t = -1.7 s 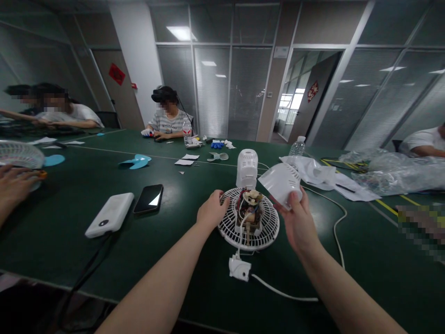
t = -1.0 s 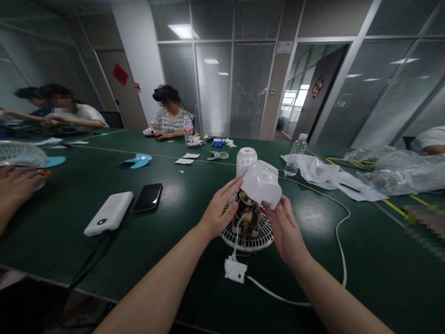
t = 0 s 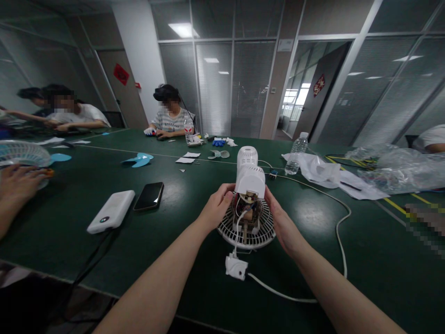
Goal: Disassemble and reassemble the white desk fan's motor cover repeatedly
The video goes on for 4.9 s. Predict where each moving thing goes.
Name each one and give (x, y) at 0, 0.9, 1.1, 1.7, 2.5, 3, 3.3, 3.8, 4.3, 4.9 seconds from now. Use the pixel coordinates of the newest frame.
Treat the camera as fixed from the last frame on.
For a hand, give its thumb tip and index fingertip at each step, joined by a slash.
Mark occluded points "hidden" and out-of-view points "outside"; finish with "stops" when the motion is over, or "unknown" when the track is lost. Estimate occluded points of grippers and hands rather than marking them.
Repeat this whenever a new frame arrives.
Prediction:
white vented motor cover: (250, 182) (249, 198) (249, 198) (249, 198) (250, 197) (250, 195) (249, 194) (249, 193) (251, 197) (251, 199)
left hand: (233, 192)/(237, 186) (232, 190)/(235, 186) (232, 190)/(235, 186) (238, 196)/(238, 182) (243, 209)/(240, 180) (246, 213)/(238, 178) (247, 210)/(238, 177) (246, 207)/(239, 177) (248, 217)/(240, 178) (248, 216)/(241, 178)
right hand: (274, 200)/(264, 186) (274, 204)/(270, 192) (273, 205)/(270, 192) (264, 209)/(269, 188) (259, 213)/(269, 189) stops

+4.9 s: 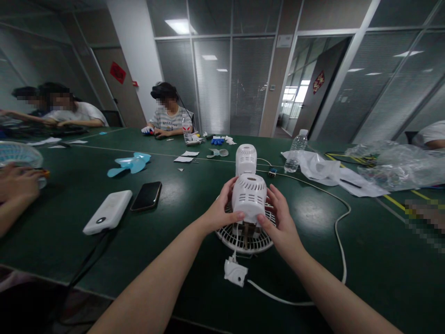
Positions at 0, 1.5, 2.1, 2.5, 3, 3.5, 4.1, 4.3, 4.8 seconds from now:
white vented motor cover: (249, 198) (248, 204) (249, 204) (248, 206) (248, 207) (247, 205) (248, 202) stops
white fan grille with motor: (246, 225) (243, 232) (244, 234) (244, 236) (244, 236) (245, 233) (246, 229) stops
left hand: (245, 216)/(239, 177) (243, 239)/(238, 181) (244, 233)/(241, 183) (242, 236)/(240, 182) (245, 237)/(242, 183) (244, 236)/(237, 179) (243, 231)/(240, 182) (241, 230)/(239, 183) (239, 229)/(240, 182)
right hand: (258, 213)/(270, 186) (252, 222)/(264, 184) (255, 222)/(268, 185) (256, 224)/(264, 186) (255, 226)/(262, 187) unknown

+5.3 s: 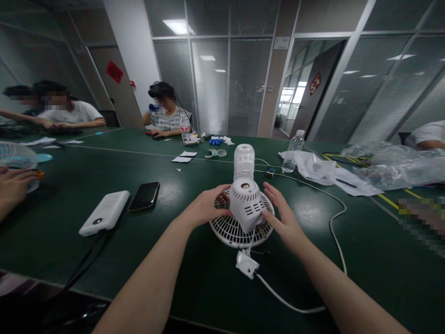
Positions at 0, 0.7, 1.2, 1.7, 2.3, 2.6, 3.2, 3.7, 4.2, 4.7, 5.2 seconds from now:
left hand: (232, 214)/(234, 187) (235, 211)/(236, 189) (236, 214)/(231, 197) (235, 214)/(227, 198) (232, 214)/(230, 197) (227, 209)/(228, 197) (224, 202)/(229, 196) (224, 201)/(232, 195) (223, 202)/(228, 193) (232, 209)/(227, 204) (232, 205)/(230, 201)
right hand: (261, 211)/(265, 184) (256, 218)/(262, 190) (255, 222)/(261, 191) (257, 217)/(264, 186) (251, 222)/(260, 197) (252, 223)/(259, 205) (265, 221)/(253, 222) (260, 228)/(252, 230) (262, 225)/(253, 227) (269, 204)/(266, 198) (256, 219)/(263, 190)

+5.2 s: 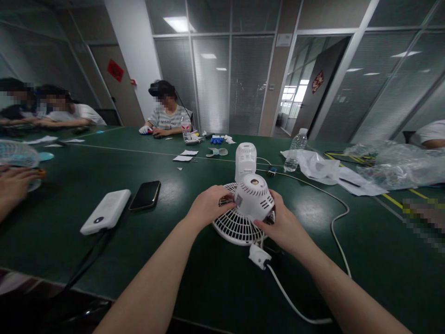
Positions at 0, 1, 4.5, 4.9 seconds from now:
white vented motor cover: (254, 198) (253, 198) (321, 190) (321, 190)
white fan grille with motor: (242, 220) (242, 219) (378, 256) (337, 243)
left hand: (234, 205)/(232, 200) (234, 206)/(236, 195) (225, 208)/(230, 203) (226, 208)/(230, 204)
right hand: (258, 219)/(266, 189) (256, 223)/(266, 189) (355, 216)/(365, 202) unknown

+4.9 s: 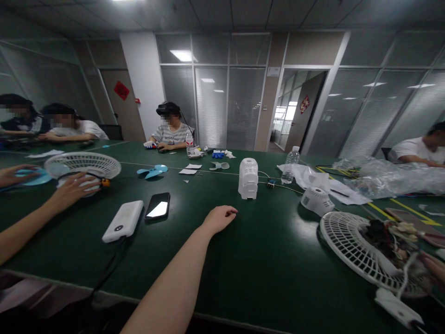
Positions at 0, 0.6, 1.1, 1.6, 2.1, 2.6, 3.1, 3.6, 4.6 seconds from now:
white fan grille with motor: (331, 241) (296, 233) (252, 221) (251, 220) (252, 218) (256, 218) (268, 220) stops
white vented motor cover: (249, 173) (249, 173) (249, 173) (249, 171) (258, 161) (276, 186) (266, 191) (261, 196) (260, 210)
left hand: (235, 215)/(237, 212) (237, 213)/(239, 210) (234, 204)/(231, 197) (233, 202)/(231, 195) (234, 201)/(231, 196) (235, 201)/(233, 196) (251, 207)/(251, 188) (243, 199)/(246, 194) (258, 222)/(249, 191)

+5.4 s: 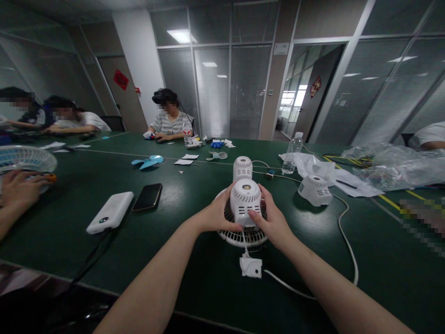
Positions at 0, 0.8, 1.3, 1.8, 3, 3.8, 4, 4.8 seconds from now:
right hand: (249, 211)/(258, 184) (252, 224)/(255, 187) unknown

